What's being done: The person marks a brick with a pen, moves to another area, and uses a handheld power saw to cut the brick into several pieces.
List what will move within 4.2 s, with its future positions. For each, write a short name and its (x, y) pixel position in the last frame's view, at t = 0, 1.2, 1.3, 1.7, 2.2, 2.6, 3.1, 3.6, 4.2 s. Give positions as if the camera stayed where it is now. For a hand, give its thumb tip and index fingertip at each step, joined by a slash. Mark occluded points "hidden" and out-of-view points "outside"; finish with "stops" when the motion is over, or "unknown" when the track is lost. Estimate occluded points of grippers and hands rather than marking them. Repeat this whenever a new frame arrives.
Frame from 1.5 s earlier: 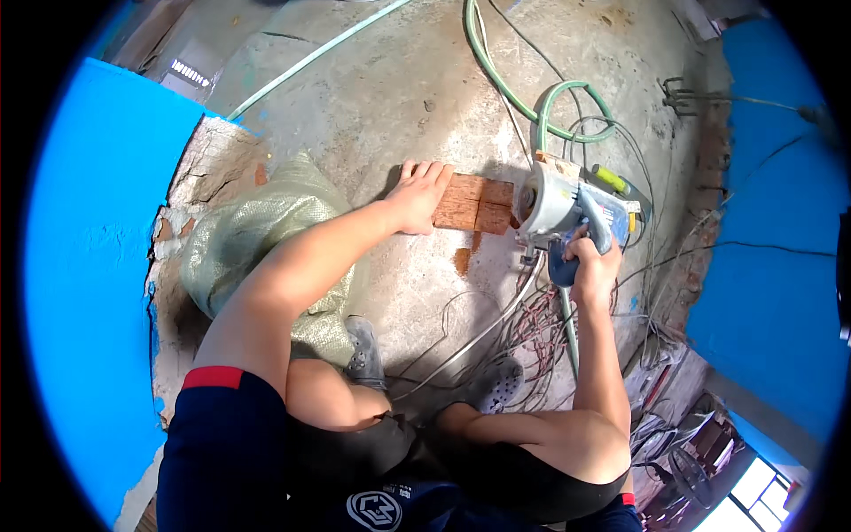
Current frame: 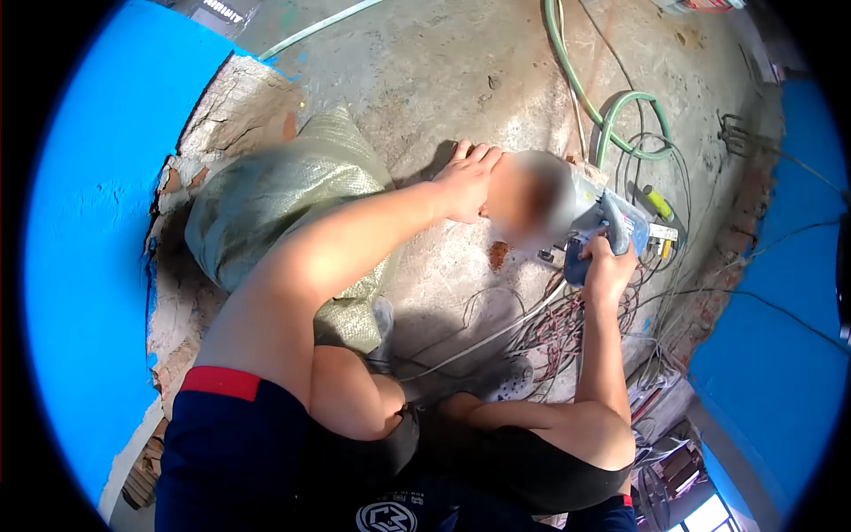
red clay brick: (497, 196) (514, 191) (511, 190) (507, 175) (523, 187) (525, 188) (524, 189) (521, 181) (516, 147)
blue and grey handheld power saw: (596, 222) (597, 287) (609, 292) (624, 300) (632, 256) (626, 221) (615, 225) (613, 274) (624, 227)
left hand: (468, 204)/(502, 154) (470, 197)/(506, 150) (472, 211)/(499, 150) (504, 172)/(516, 155) (491, 190)/(504, 170) (492, 190)/(506, 169) (493, 191)/(507, 174) (496, 190)/(514, 160) (493, 173)/(520, 115)
right hand: (598, 237)/(597, 235) (604, 313)/(605, 306) (610, 323)/(614, 314) (629, 332)/(633, 323) (635, 297)/(637, 288) (629, 258)/(629, 249) (617, 254)/(617, 247) (620, 314)/(622, 301) (632, 261)/(631, 255)

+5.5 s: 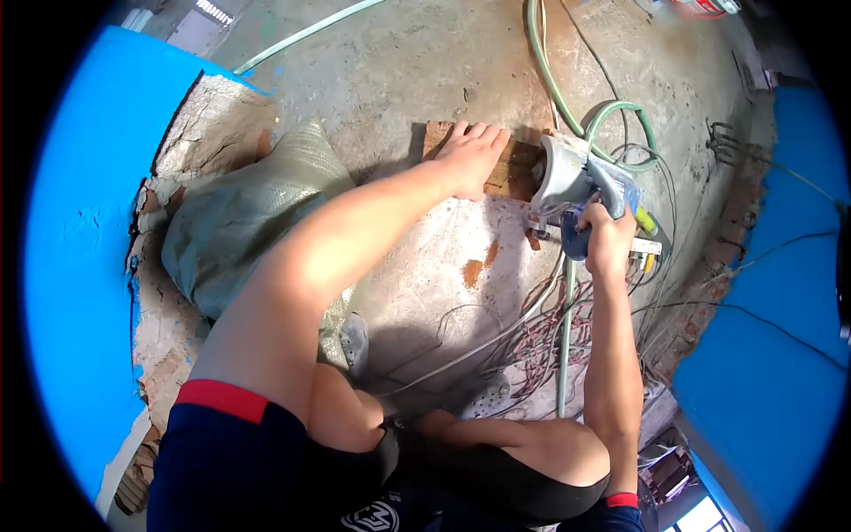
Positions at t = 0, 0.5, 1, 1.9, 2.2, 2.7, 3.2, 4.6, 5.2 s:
red clay brick: (497, 165) (499, 165) (485, 162) (450, 158) (450, 159) (450, 153) (458, 156) (480, 164) (483, 198)
blue and grey handheld power saw: (581, 190) (579, 202) (585, 278) (523, 142) (507, 134) (504, 138) (551, 156) (564, 169) (616, 250)
left hand: (476, 186)/(502, 132) (477, 189)/(505, 131) (458, 178)/(469, 93) (431, 161)/(420, 165) (434, 161)/(427, 158) (426, 157)/(434, 155) (423, 155)/(426, 148) (452, 179)/(477, 128) (468, 251)/(452, 183)
right hand: (593, 206)/(590, 201) (589, 225)/(589, 222) (604, 315)/(605, 302) (543, 170)/(541, 169) (525, 152)/(523, 149) (516, 150)/(514, 151) (578, 186)/(578, 178) (574, 182)/(572, 176) (629, 286)/(633, 273)

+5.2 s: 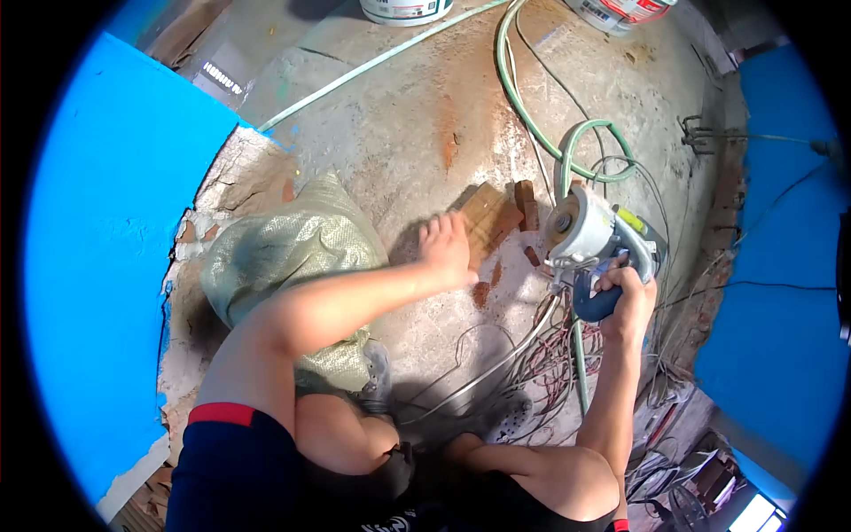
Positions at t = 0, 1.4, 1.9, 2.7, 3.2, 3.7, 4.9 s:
red clay brick: (479, 226) (487, 273) (514, 241) (471, 286) (475, 287) (476, 285) (486, 274)
blue and grey handheld power saw: (598, 242) (626, 310) (628, 322) (581, 271) (540, 264) (536, 273) (618, 325)
left hand: (472, 275)/(450, 217) (517, 276)/(455, 231) (514, 275)/(492, 200) (455, 308)/(436, 272) (454, 318)/(447, 280) (456, 308)/(455, 283) (494, 306)/(462, 237)
right hand: (617, 271)/(619, 259) (638, 341)/(641, 330) (639, 350)/(641, 340) (587, 307)/(589, 297) (550, 291)/(552, 284) (541, 289)/(543, 285) (629, 362)/(632, 351)

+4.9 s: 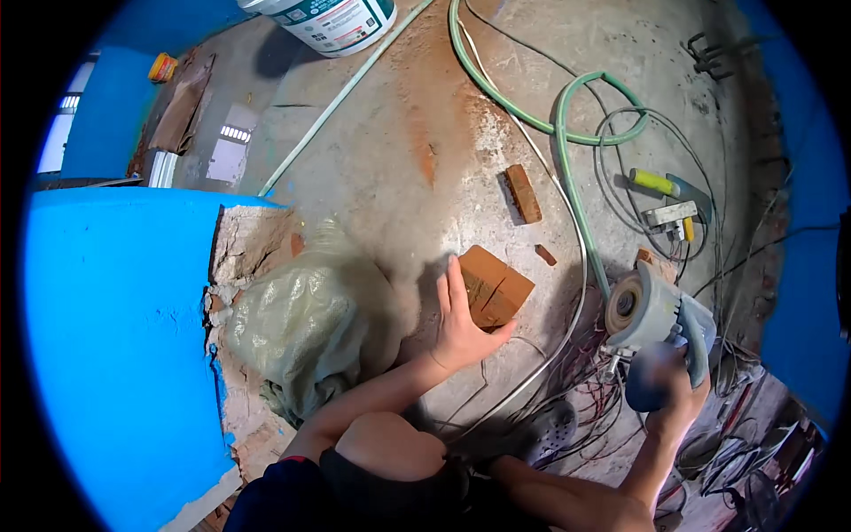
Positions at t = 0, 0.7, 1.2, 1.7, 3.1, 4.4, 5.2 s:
red clay brick: (489, 289) (485, 255) (490, 249) (483, 244) (491, 249) (508, 317) (476, 283)
blue and grey handheld power saw: (657, 323) (616, 325) (572, 311) (555, 310) (609, 294) (672, 327) (672, 327)
left hand: (510, 319)/(450, 257) (478, 236)/(428, 213) (468, 246)/(453, 197) (464, 244)/(453, 197) (458, 249)/(464, 201) (481, 336)/(495, 274) (495, 293)/(493, 268)
right hand: (672, 369)/(677, 353) (632, 374)/(636, 358) (577, 350)/(587, 328) (561, 344)/(563, 323) (647, 332)/(648, 302) (536, 349)/(528, 326) (481, 341)/(509, 312)

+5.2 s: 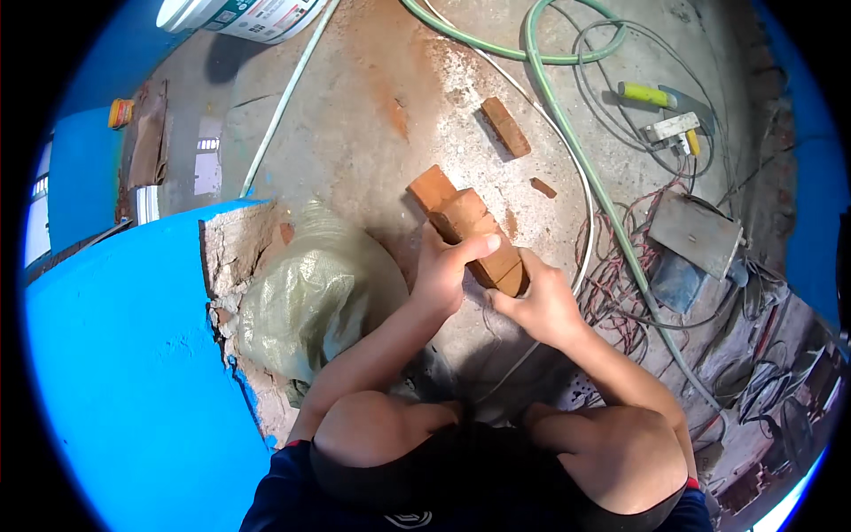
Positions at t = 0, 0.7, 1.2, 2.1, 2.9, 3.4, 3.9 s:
red clay brick: (472, 233) (482, 274) hidden hidden hidden hidden hidden
left hand: (494, 240)/(486, 213) (408, 281)/(488, 236) unknown
right hand: (491, 294)/(515, 257) (615, 317)/(585, 307) unknown

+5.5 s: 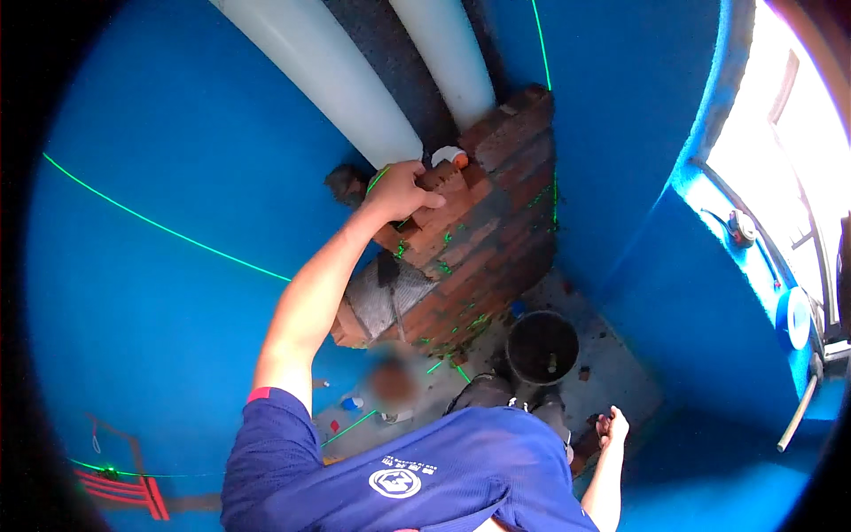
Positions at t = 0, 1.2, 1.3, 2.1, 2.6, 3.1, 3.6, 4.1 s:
red clay brick: (440, 202) (442, 198) (435, 202) (433, 217) (453, 200) (455, 194) (452, 198) (445, 199)
left hand: (437, 202)/(421, 183) (445, 200)/(428, 175) (440, 203)/(423, 178) (436, 201)/(422, 173) (392, 283)/(392, 282) (501, 440)/(497, 442) (476, 420)/(470, 421) (469, 410)/(461, 406)
right hand: (613, 405)/(609, 411) (601, 388)/(601, 390) (575, 358)/(577, 356) (450, 183)/(451, 197) (460, 166)/(449, 182) (454, 160)/(447, 172) (451, 164)/(445, 178) (453, 174)/(451, 185)

